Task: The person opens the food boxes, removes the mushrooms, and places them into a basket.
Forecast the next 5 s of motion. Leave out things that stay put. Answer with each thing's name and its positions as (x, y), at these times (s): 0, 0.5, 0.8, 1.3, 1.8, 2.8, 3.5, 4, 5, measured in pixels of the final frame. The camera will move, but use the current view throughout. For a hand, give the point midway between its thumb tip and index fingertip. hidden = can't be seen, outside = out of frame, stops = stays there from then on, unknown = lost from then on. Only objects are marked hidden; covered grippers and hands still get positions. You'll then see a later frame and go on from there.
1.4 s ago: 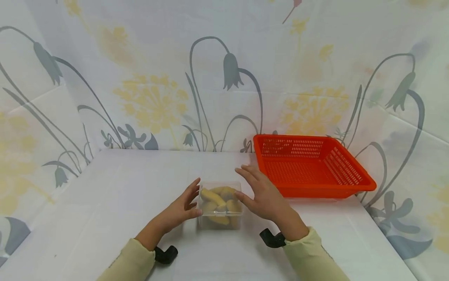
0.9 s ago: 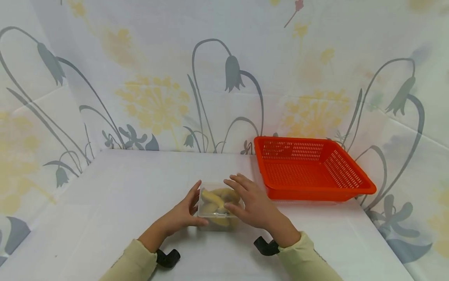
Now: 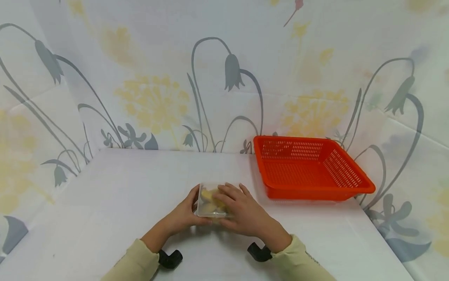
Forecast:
right hand: (217, 208) (216, 208) (216, 209) (216, 210) (222, 205) (234, 186) (241, 177) stops

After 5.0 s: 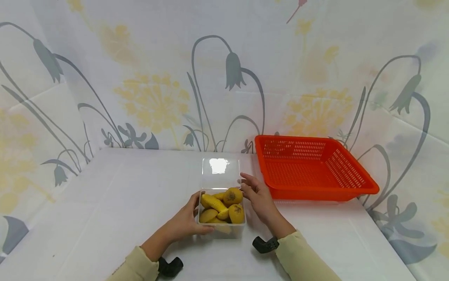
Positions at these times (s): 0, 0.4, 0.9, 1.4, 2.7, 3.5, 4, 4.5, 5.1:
yellow-brown mushroom: (233, 197) (233, 197) (233, 197) (233, 195) (233, 196) (235, 191) (245, 183) (260, 173) (272, 166)
right hand: (243, 179) (242, 179) (234, 186) (232, 192) (233, 193) (235, 191) (247, 181) (263, 172) (275, 167)

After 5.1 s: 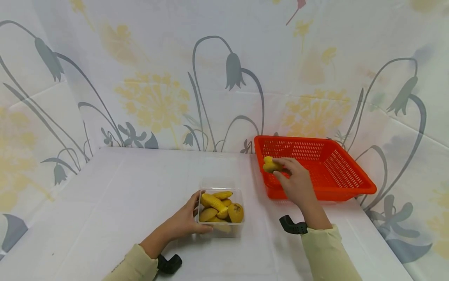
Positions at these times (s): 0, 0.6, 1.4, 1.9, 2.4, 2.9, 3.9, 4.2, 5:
yellow-brown mushroom: (272, 165) (276, 166) (278, 171) (287, 184) stops
right hand: (275, 166) (279, 168) (280, 172) (280, 173) (278, 172) (268, 175) (245, 190) (240, 198) (234, 210)

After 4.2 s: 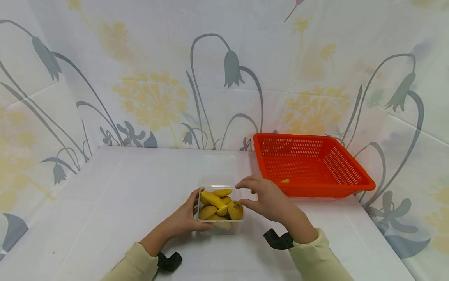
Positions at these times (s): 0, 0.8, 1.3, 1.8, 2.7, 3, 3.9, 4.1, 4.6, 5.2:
yellow-brown mushroom: (235, 210) (235, 210) (235, 210) (235, 210) (235, 209) (239, 208) (241, 205) (243, 200) (252, 189) (264, 175)
right hand: (239, 195) (233, 208) (233, 211) (233, 211) (234, 209) (238, 203) (239, 204) (243, 198) (254, 186) (267, 175)

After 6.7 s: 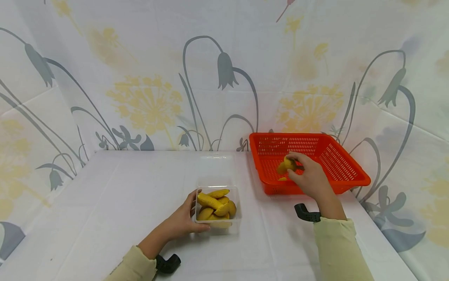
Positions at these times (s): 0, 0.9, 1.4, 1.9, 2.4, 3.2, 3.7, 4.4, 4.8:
yellow-brown mushroom: (286, 165) (296, 169) (289, 176) stops
right hand: (288, 164) (293, 170) (294, 172) (293, 171) (286, 169) (261, 178) (244, 188) (230, 201) (224, 208)

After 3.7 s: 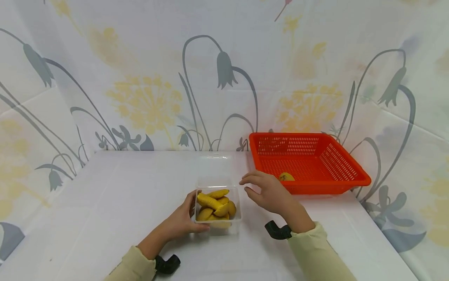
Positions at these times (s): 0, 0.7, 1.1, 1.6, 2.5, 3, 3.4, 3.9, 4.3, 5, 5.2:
long-stemmed yellow mushroom: (211, 202) (211, 202) (211, 202) (212, 202) (215, 197) (221, 191) (229, 183) (242, 173) (253, 167) (273, 160) (278, 159)
right hand: (244, 188) (229, 201) (224, 209) (221, 213) (227, 206) (233, 200) (240, 194) (253, 184) (262, 178) (281, 170) (286, 168)

